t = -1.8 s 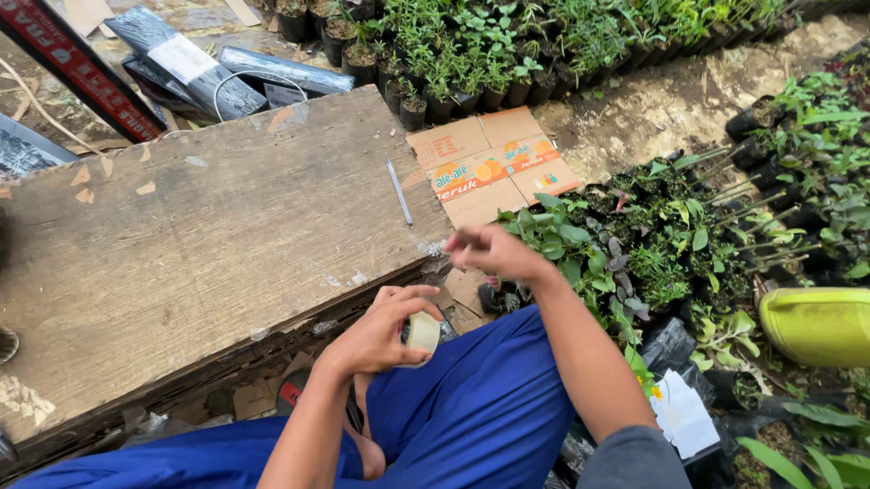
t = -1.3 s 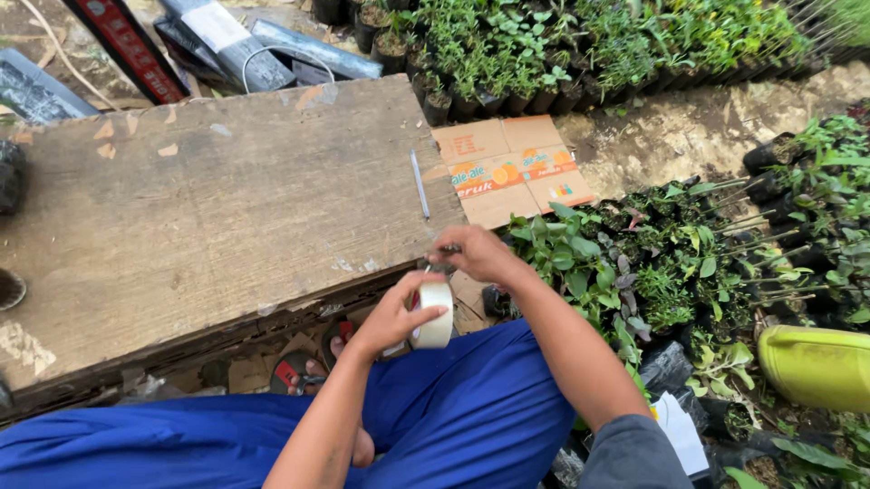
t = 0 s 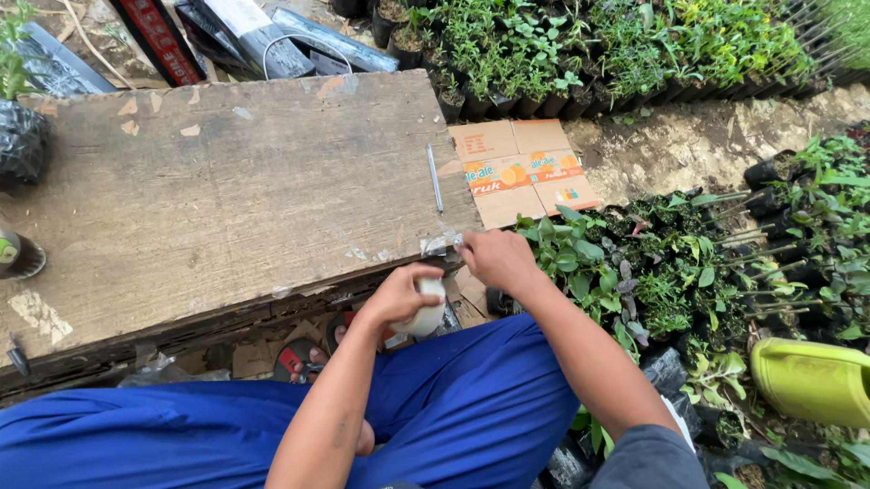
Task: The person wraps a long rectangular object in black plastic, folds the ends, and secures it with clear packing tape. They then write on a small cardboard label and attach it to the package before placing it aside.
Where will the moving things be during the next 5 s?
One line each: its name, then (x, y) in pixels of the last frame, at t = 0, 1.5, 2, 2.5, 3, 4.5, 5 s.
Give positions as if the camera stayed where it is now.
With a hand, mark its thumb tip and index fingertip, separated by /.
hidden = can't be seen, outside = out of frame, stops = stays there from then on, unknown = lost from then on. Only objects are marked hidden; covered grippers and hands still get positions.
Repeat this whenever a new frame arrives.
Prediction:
roll of clear packing tape: (423, 306) (70, 139) stops
silver pen: (435, 178) (435, 178) (435, 178) (435, 178) (264, 200) (81, 296) (81, 296)
thin metal cutter blade: hidden (246, 318) (144, 316) stops
long cardboard box with green and red print: hidden outside outside outside (44, 471) (248, 232) (248, 232)
left hand: (443, 303)/(443, 274) (161, 135)/(101, 46) outside unknown
right hand: (458, 248)/(471, 250) (247, 307)/(255, 309) (183, 343)/(229, 323) (486, 219)/(494, 213) (256, 239)/(254, 211) (92, 435)/(78, 409) outside

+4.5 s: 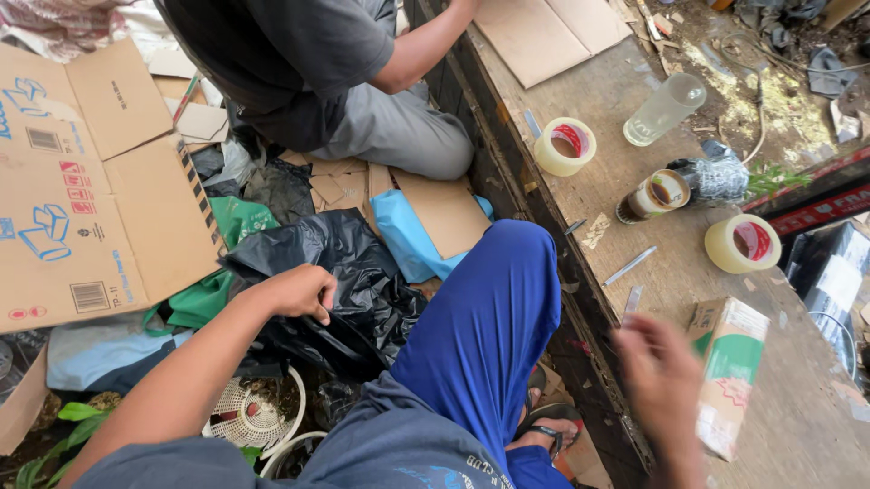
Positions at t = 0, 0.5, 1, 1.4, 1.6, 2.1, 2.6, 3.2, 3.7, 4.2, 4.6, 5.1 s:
large crumpled black plastic bag: (333, 278) (312, 294) (307, 300) (324, 300) (318, 295) (372, 272) (346, 294) (346, 294) (324, 304) (331, 288) stops
left hand: (323, 320)/(319, 308) (366, 331)/(364, 320) (386, 346)/(364, 313) (343, 305)/(333, 281) (289, 263)/(291, 251) unknown
right hand: (624, 338)/(631, 323) (381, 303)/(380, 299) (397, 312)/(393, 303) (382, 323)/(387, 311) (370, 369)/(368, 356) (368, 346)/(369, 326) (351, 384)/(377, 308) (362, 340)/(399, 305) (393, 294)/(415, 311) (384, 303)/(408, 323) (383, 303)/(407, 322) (459, 380)/(466, 330)

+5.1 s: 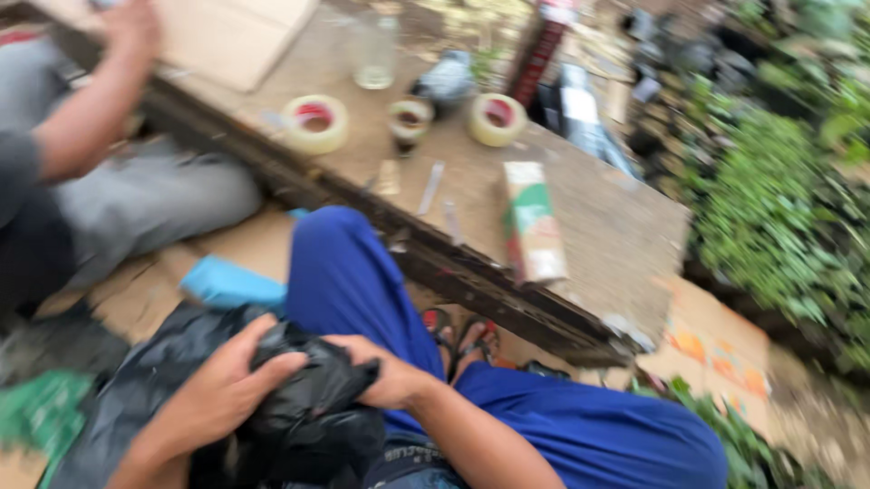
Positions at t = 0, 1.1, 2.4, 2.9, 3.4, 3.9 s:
long cardboard box with green and red print: (533, 221) (533, 221) (533, 221) (533, 221) (533, 221) (585, 247)
small black plastic wrapping bag: (313, 387) (541, 337) (567, 324) (545, 321) (540, 333) (527, 295)
left hand: (297, 367)/(289, 347) (531, 294)/(523, 326) (544, 313)/(548, 314) (522, 307)/(516, 282) (474, 331)/(501, 300) (498, 312)/(502, 248)
right hand: (326, 397)/(304, 351) (539, 333)/(548, 327) (570, 332)/(596, 329) (571, 349)/(585, 305) (545, 262)/(593, 219) (612, 258)/(572, 236)

